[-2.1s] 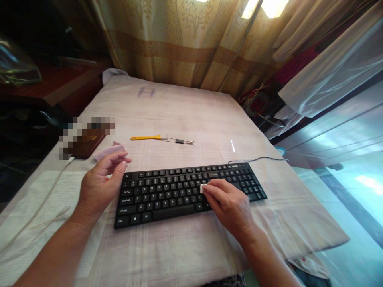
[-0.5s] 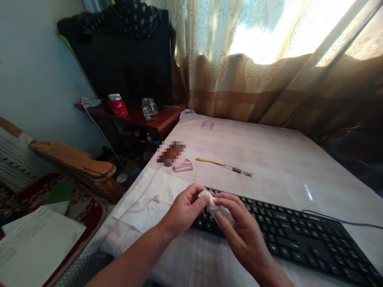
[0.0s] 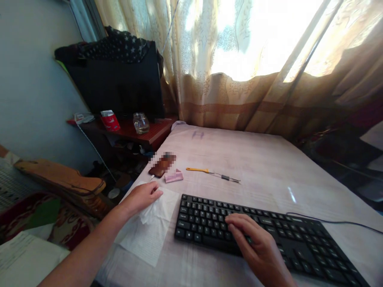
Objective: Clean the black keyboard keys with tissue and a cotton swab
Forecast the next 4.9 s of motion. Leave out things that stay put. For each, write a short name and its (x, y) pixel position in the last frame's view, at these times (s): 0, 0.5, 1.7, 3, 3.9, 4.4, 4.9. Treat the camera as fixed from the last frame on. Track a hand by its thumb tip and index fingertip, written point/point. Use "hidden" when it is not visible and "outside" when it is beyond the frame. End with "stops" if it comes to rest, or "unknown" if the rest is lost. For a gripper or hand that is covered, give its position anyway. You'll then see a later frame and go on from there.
small white tissue: (147, 212) (149, 211) (152, 205) stops
small pink cloth: (174, 176) (174, 176) (236, 220) (199, 202) (182, 201) (196, 200) (230, 192)
left hand: (162, 192)/(155, 194) (162, 192)/(159, 194) (201, 200)/(202, 199) (182, 198)/(181, 205) (184, 199)/(181, 205) (183, 198)/(181, 203) (185, 197)/(182, 194)
right hand: (233, 226)/(227, 225) (259, 222)/(250, 221) (242, 206)/(236, 202) (199, 197)/(197, 199) (184, 193)/(183, 195) (198, 196)/(198, 197) (231, 188)/(230, 192)

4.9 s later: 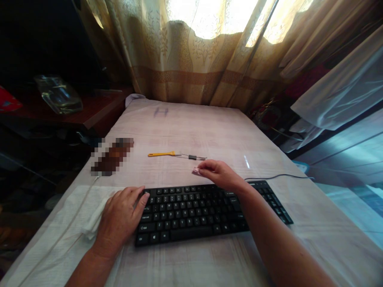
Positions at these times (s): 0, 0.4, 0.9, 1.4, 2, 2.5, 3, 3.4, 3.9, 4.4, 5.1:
black keyboard: (211, 211) (211, 211) (210, 208) (227, 219) (229, 231) (235, 235) (243, 253) (244, 256) (244, 260) (246, 259) (244, 246)
small pink cloth: (197, 171) (252, 177) (265, 176) (292, 180) (265, 195) (266, 199) (221, 208) (188, 212) (160, 214) (145, 216) (216, 208)
right hand: (197, 172)/(196, 175) (250, 172)/(248, 174) (267, 168)/(262, 169) (298, 173)/(290, 170) (270, 203)/(254, 195) (268, 209)/(251, 198) (226, 220)/(211, 208) (192, 225)/(180, 215) (159, 227)/(152, 220) (144, 230)/(142, 222) (222, 221)/(207, 212)

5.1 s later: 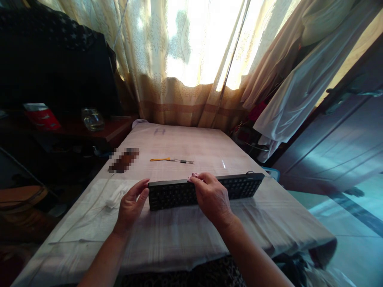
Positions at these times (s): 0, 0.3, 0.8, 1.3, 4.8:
black keyboard: (206, 191) (207, 191) (204, 191) (201, 191) (194, 191)
small pink cloth: (193, 176) (172, 181) (182, 179) (220, 173) (252, 182)
left hand: (148, 188)/(149, 181) (148, 188)/(150, 181) (148, 187)/(149, 181) (146, 187)/(146, 181) (153, 175)/(150, 181)
right hand: (196, 182)/(188, 179) (174, 185)/(169, 184) (183, 182)/(179, 182) (222, 178)/(215, 176) (253, 182)/(248, 180)

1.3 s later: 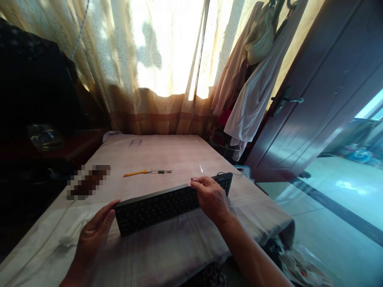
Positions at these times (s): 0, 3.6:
small pink cloth: (193, 181) (226, 183)
left hand: (114, 211)/(116, 204) (126, 194)/(124, 201)
right hand: (196, 185)/(189, 184) (227, 183)/(224, 182)

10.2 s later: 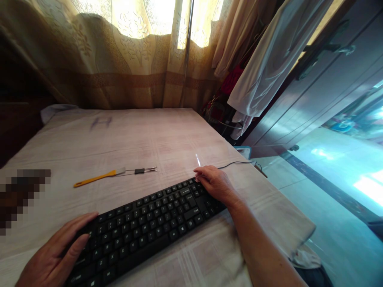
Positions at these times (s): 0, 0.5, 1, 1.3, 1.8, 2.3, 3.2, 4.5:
small pink cloth: (197, 176) (197, 177) (195, 177) (189, 180) (189, 180) (191, 176) (190, 185) (182, 190)
right hand: (199, 176)/(193, 172) (200, 176)/(192, 172) (199, 177)/(191, 170) (190, 179)/(183, 174) (192, 180)/(185, 175) (194, 174)/(190, 174) (194, 189)/(186, 185) (191, 194)/(179, 192)

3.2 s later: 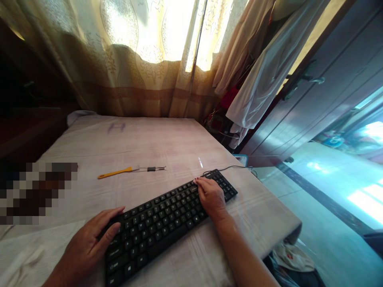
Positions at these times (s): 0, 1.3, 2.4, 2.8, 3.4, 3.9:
small pink cloth: (196, 181) (189, 185) (181, 190) (188, 181) (168, 187) (173, 188)
left hand: (116, 225)/(122, 211) (116, 225)/(123, 211) (116, 225)/(123, 210) (124, 272)/(123, 211) (116, 257)/(119, 208) (106, 230)/(111, 202)
right hand: (199, 184)/(192, 181) (196, 188)/(186, 186) (187, 191)/(177, 191) (196, 184)/(186, 184) (176, 188)/(166, 191) (181, 188)/(172, 192)

